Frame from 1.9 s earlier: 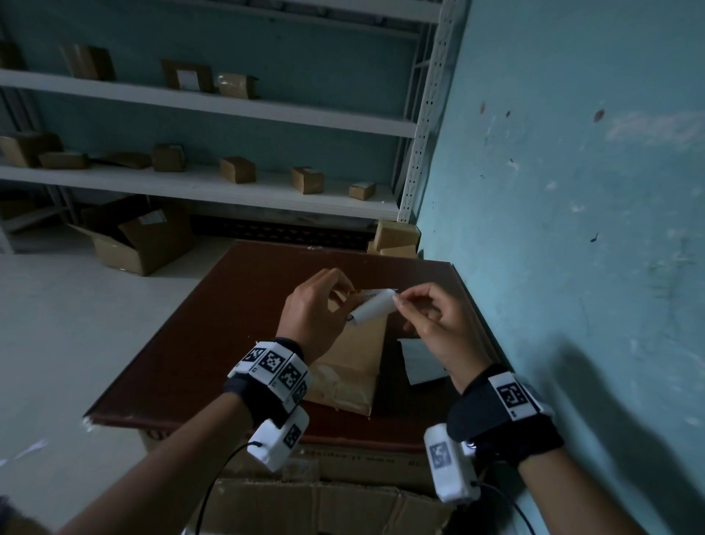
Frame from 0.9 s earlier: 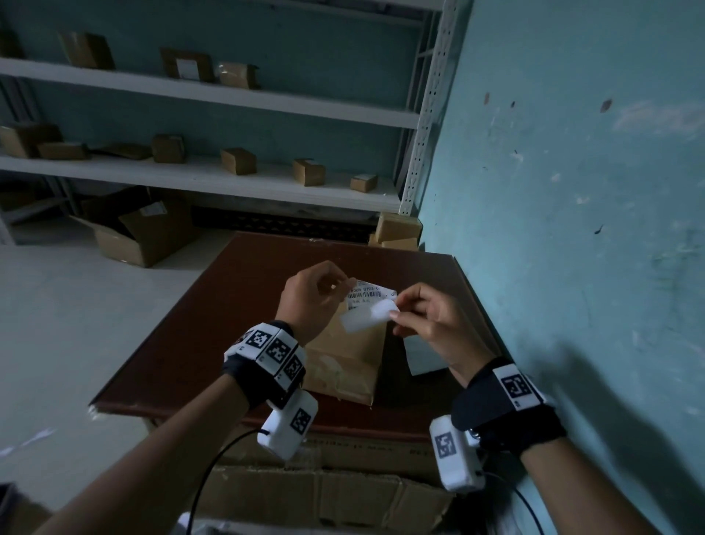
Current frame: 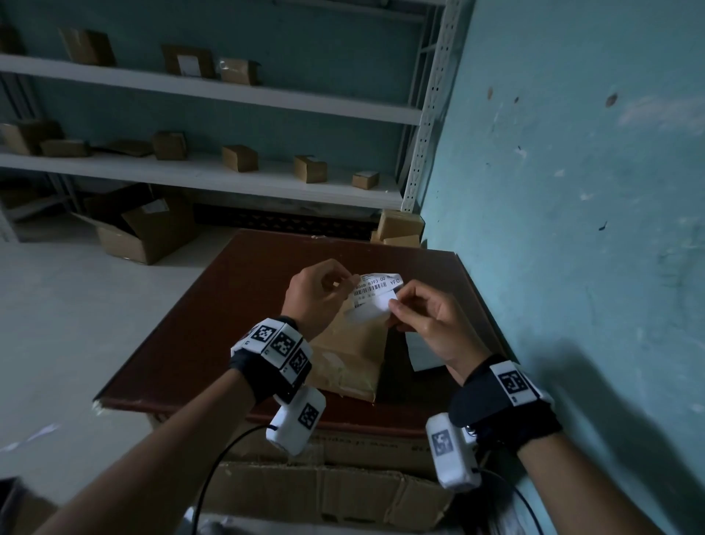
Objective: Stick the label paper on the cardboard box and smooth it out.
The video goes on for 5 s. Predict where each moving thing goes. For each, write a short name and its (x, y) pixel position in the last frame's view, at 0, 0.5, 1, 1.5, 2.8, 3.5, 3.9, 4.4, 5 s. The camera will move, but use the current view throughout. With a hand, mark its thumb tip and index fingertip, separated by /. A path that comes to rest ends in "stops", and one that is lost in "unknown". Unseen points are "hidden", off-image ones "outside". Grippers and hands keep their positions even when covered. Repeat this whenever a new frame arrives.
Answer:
white shipping label: (373, 297) (365, 303) (367, 299) (362, 293) (359, 303) (362, 300) (360, 304) (360, 298) (360, 297)
left hand: (357, 277)/(352, 284) (343, 272)/(338, 277) (352, 283)/(344, 267) (348, 300)/(345, 261) (339, 319)/(339, 264) (340, 314)/(349, 275) (338, 322)/(344, 276) (335, 316)/(343, 272) (339, 322)/(345, 273)
right hand: (392, 307)/(394, 311) (392, 316)/(386, 314) (382, 313)/(380, 308) (368, 322)/(373, 280) (364, 326)/(378, 278) (367, 324)/(384, 276) (366, 328)/(382, 277) (368, 321)/(382, 270) (364, 325)/(383, 272)

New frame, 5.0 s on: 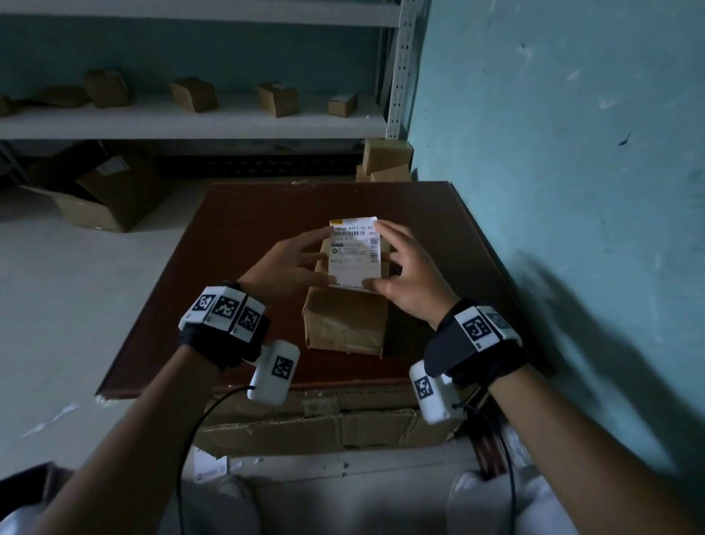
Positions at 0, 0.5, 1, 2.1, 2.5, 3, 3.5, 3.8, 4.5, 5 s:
left hand: (336, 285)/(334, 228) (333, 287)/(336, 223) (329, 289)/(333, 229) (332, 285)/(334, 234) (333, 282)/(333, 233) (337, 281)/(337, 238) (345, 279)/(337, 238) (347, 279)/(338, 239) (349, 280)/(354, 247) (348, 279)/(355, 253)
right hand: (363, 284)/(376, 223) (369, 284)/(381, 220) (366, 288)/(376, 225) (365, 279)/(375, 231) (368, 282)/(376, 232) (367, 276)/(377, 235) (365, 277)/(378, 240) stops

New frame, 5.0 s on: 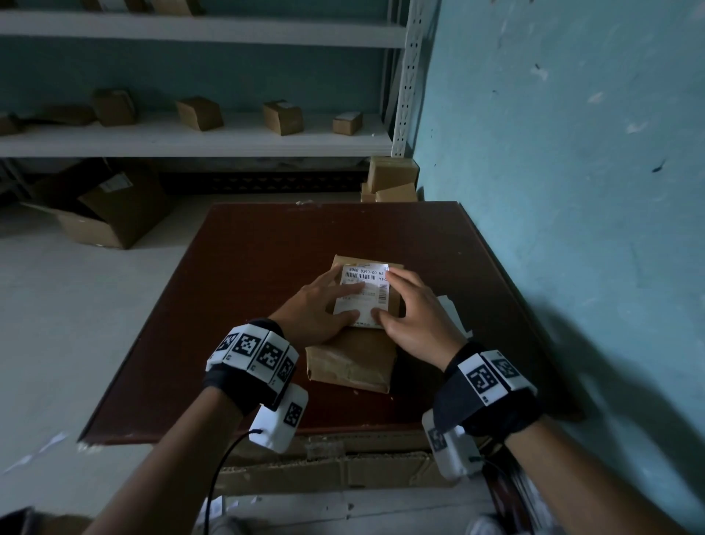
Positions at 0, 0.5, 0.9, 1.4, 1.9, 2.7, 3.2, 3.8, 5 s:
white shipping label: (363, 295) (366, 296) (364, 300) (367, 308) (367, 311) (366, 311) (365, 316) (365, 318) (365, 323)
brown cardboard box: (356, 324) (361, 325) (361, 330) (368, 340) (369, 346) (366, 344) (365, 350) (365, 352) (364, 357)
left hand: (356, 312)/(364, 282) (360, 314)/(364, 283) (358, 315)/(359, 288) (361, 318)/(361, 297) (362, 313)/(347, 295) (359, 300)/(323, 269) (360, 300)/(325, 274) (359, 299)/(326, 276) (359, 296)/(329, 280)
right hand: (374, 309)/(386, 269) (375, 309)/(386, 269) (376, 314)/(383, 274) (381, 319)/(386, 280) (370, 312)/(393, 269) (367, 302)/(391, 265) (368, 301)/(388, 272) (367, 298)/(388, 276) (365, 293)/(391, 283)

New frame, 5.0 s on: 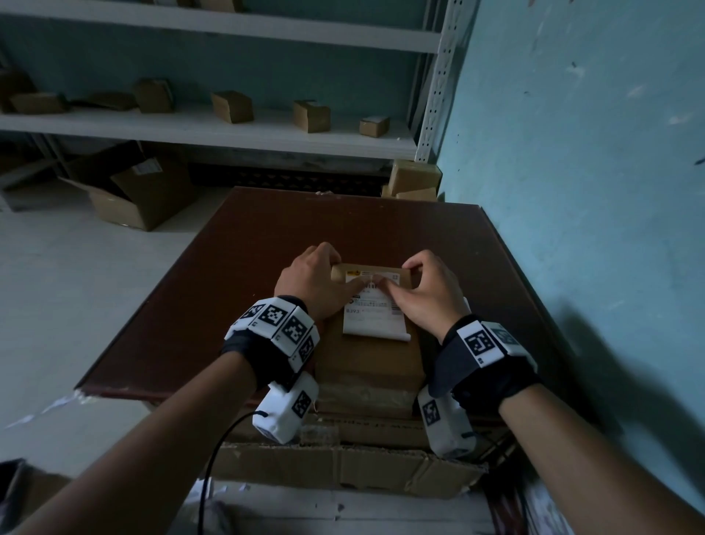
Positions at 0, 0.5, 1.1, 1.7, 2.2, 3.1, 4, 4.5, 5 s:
white shipping label: (373, 304) (373, 308) (372, 310) (373, 310) (372, 309) (372, 307) (374, 296) (373, 291) (373, 289)
brown cardboard box: (369, 340) (369, 343) (369, 344) (369, 344) (369, 345) (369, 342) (372, 330) (372, 324) (372, 324)
left hand: (369, 276)/(340, 259) (365, 276)/(337, 262) (368, 275)/(336, 263) (359, 271)/(336, 264) (349, 266)/(335, 264) (366, 275)/(337, 258) (366, 280)/(335, 250) (364, 285)/(336, 252) (378, 294)/(343, 247)
right hand: (376, 273)/(404, 267) (373, 276)/(401, 268) (381, 275)/(402, 268) (394, 270)/(401, 268) (397, 267)/(404, 268) (380, 275)/(402, 263) (378, 277)/(402, 254) (379, 277)/(402, 254) (379, 286)/(403, 253)

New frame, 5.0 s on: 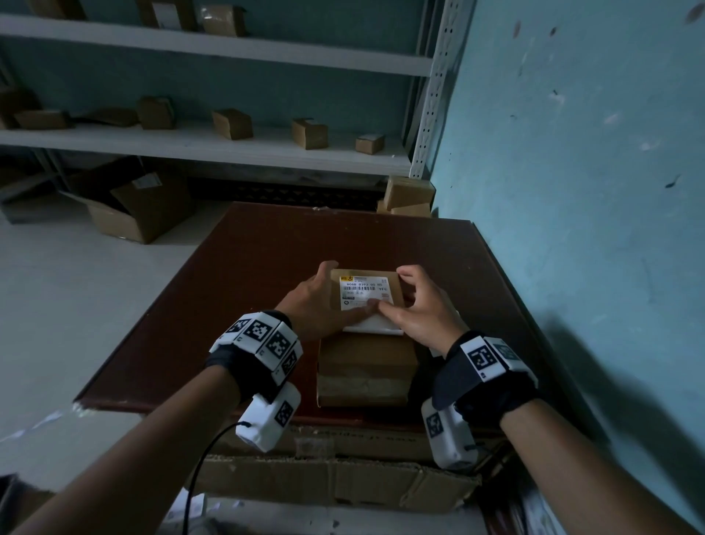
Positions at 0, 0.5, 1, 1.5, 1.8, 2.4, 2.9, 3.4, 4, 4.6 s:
left hand: (373, 308)/(339, 263) (365, 318)/(335, 267) (361, 315)/(338, 269) (363, 325)/(342, 272) (365, 329)/(348, 274) (368, 335)/(352, 275) (367, 340)/(352, 277) (366, 342)/(352, 276) (357, 346)/(350, 282) (345, 342)/(346, 281)
right hand: (373, 300)/(396, 268) (373, 308)/(403, 273) (380, 308)/(403, 276) (377, 317)/(399, 278) (377, 324)/(399, 276) (375, 330)/(396, 278) (375, 334)/(396, 280) (378, 339)/(392, 280) (375, 343)/(387, 282) (390, 343)/(397, 281)

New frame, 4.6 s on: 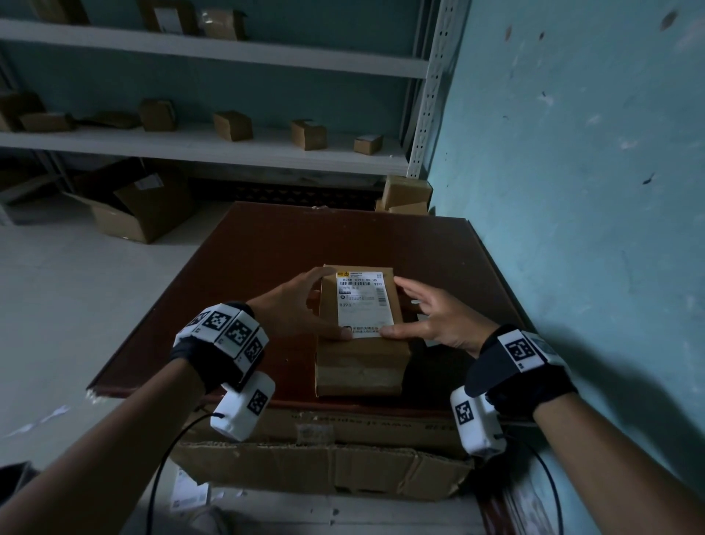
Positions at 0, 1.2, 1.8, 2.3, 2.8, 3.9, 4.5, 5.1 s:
white shipping label: (363, 303) (365, 318) (367, 329) (367, 330) (367, 330) (367, 335) stops
brown cardboard box: (361, 331) (361, 344) (363, 354) (363, 355) (363, 356) (363, 361) stops
left hand: (343, 331)/(344, 275) (355, 314)/(326, 265) (359, 303)/(339, 281) (359, 299)/(341, 282) (359, 301)/(341, 282) (363, 296)/(340, 285) (360, 291)/(339, 286) (360, 291)/(339, 285)
right hand: (385, 331)/(392, 275) (370, 313)/(392, 272) (368, 305)/(385, 286) (367, 304)/(383, 293) (375, 301)/(384, 283) (369, 298)/(385, 296) stops

